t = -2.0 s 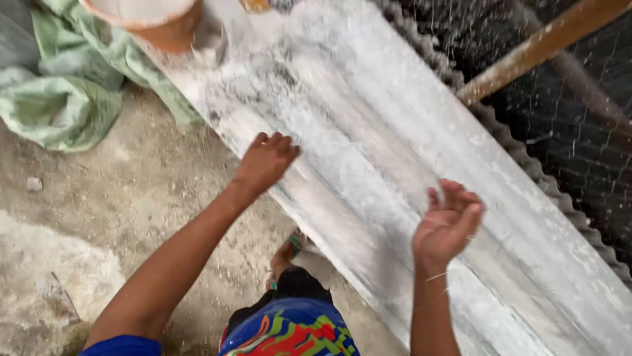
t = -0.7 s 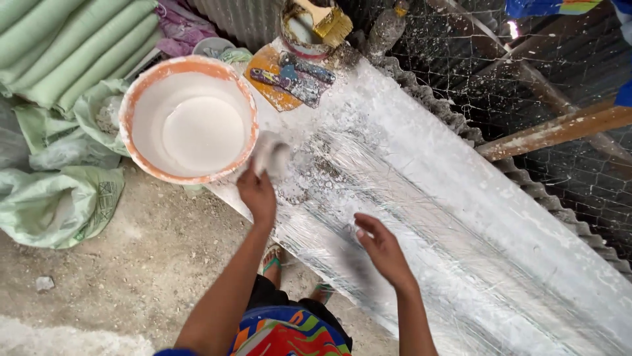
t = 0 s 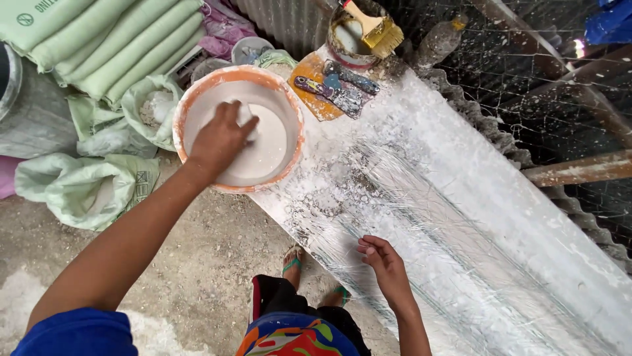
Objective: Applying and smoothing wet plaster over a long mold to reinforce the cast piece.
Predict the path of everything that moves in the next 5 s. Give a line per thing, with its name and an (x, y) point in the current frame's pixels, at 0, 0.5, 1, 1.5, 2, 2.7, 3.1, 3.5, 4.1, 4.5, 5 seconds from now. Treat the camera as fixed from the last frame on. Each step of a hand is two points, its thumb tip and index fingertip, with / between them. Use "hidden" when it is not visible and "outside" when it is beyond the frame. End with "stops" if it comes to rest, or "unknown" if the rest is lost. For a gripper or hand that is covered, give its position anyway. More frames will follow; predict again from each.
small plaster-coated plastic scoop: (242, 118) (256, 147) (324, 118) (402, 161) (440, 194) outside outside outside outside outside outside
left hand: (247, 142)/(255, 117) (242, 136)/(242, 134) (288, 120)/(290, 107) (381, 158)/(383, 142) (411, 190)/(419, 168) outside outside outside outside outside outside
right hand: (369, 248)/(363, 239) (383, 251)/(377, 241) (427, 271)/(419, 260) (464, 324)/(458, 311) (508, 353)/(498, 337) outside outside outside outside outside outside

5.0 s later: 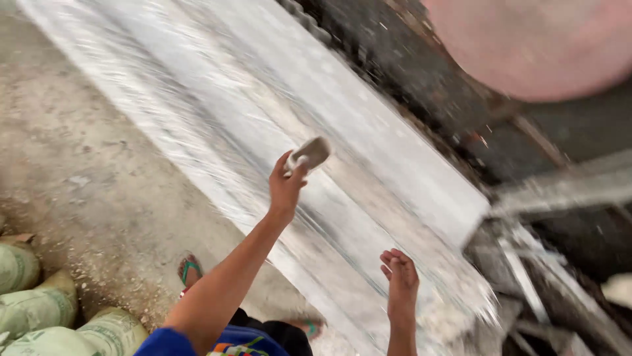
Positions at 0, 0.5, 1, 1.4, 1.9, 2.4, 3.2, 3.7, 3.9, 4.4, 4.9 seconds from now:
small plaster-coated plastic scoop: (309, 155) (30, 112) outside outside outside outside outside outside outside outside (146, 58)
left hand: (303, 161)/(293, 151) (9, 121)/(16, 119) outside outside outside outside outside outside outside outside (133, 64)/(142, 40)
right hand: (396, 261)/(391, 252) (101, 117)/(110, 117) outside outside outside outside outside outside outside outside (110, 174)/(134, 177)

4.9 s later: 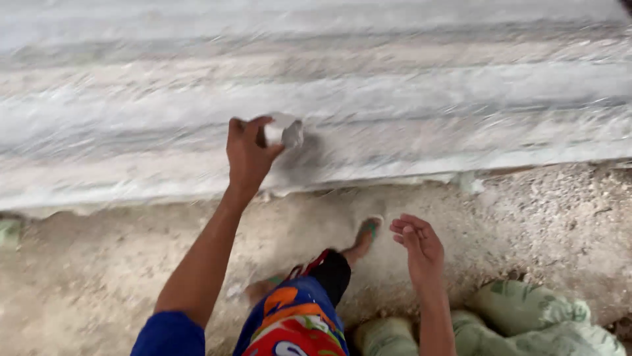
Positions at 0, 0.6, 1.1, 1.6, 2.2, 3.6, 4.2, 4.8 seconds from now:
small plaster-coated plastic scoop: (284, 131) (528, 110) outside outside (615, 103) outside outside outside
left hand: (277, 147)/(269, 120) (490, 137)/(500, 112) (621, 128)/outside outside (583, 118)/(581, 99) outside outside outside
right hand: (406, 228)/(402, 217) (619, 192)/(600, 188) outside outside outside (98, 69)/(92, 70) outside outside

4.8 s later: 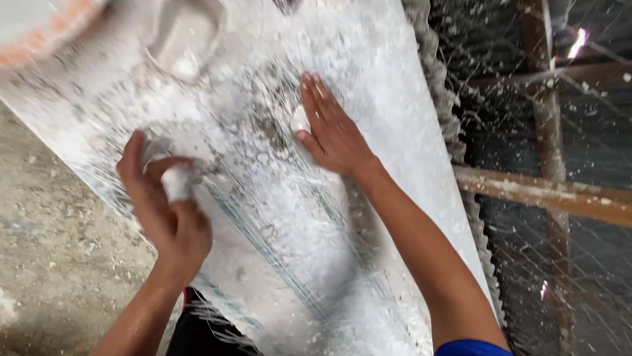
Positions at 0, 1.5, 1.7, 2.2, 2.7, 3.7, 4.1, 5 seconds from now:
left hand: (171, 177)/(132, 135) outside outside outside outside outside outside (206, 335)/(179, 297)
right hand: (294, 132)/(298, 84) outside outside outside outside outside (383, 296)/(402, 276) (318, 145)/(328, 107)

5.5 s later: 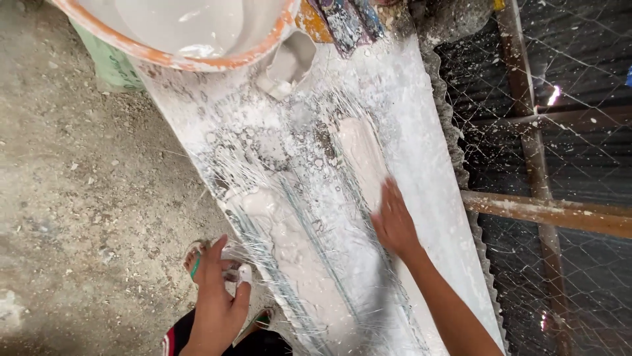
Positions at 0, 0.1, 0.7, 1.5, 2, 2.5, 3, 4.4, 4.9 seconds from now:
left hand: (241, 281)/(226, 238) (238, 278)/(222, 238) (237, 345)/(212, 307) outside outside outside outside outside outside
right hand: (373, 213)/(384, 182) (372, 245)/(383, 209) (280, 252)/(283, 211) outside outside outside outside outside outside

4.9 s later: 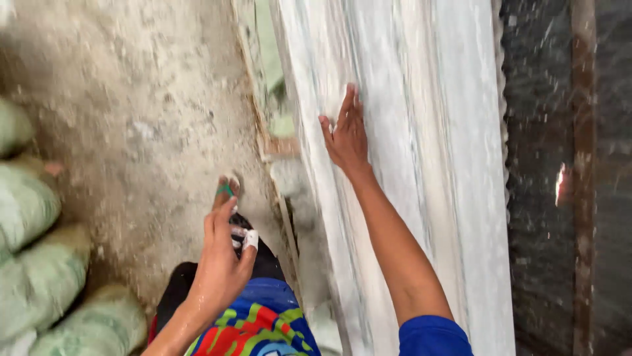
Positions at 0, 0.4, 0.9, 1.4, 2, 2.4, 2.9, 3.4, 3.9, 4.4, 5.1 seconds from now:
left hand: (250, 240)/(236, 200) outside outside outside outside outside outside (335, 52)/(342, 74) (360, 212)/(366, 225) (378, 346)/(381, 346) outside
right hand: (322, 117)/(352, 89) outside outside outside outside outside outside (319, 67)/(338, 95) (356, 242)/(375, 252) outside outside

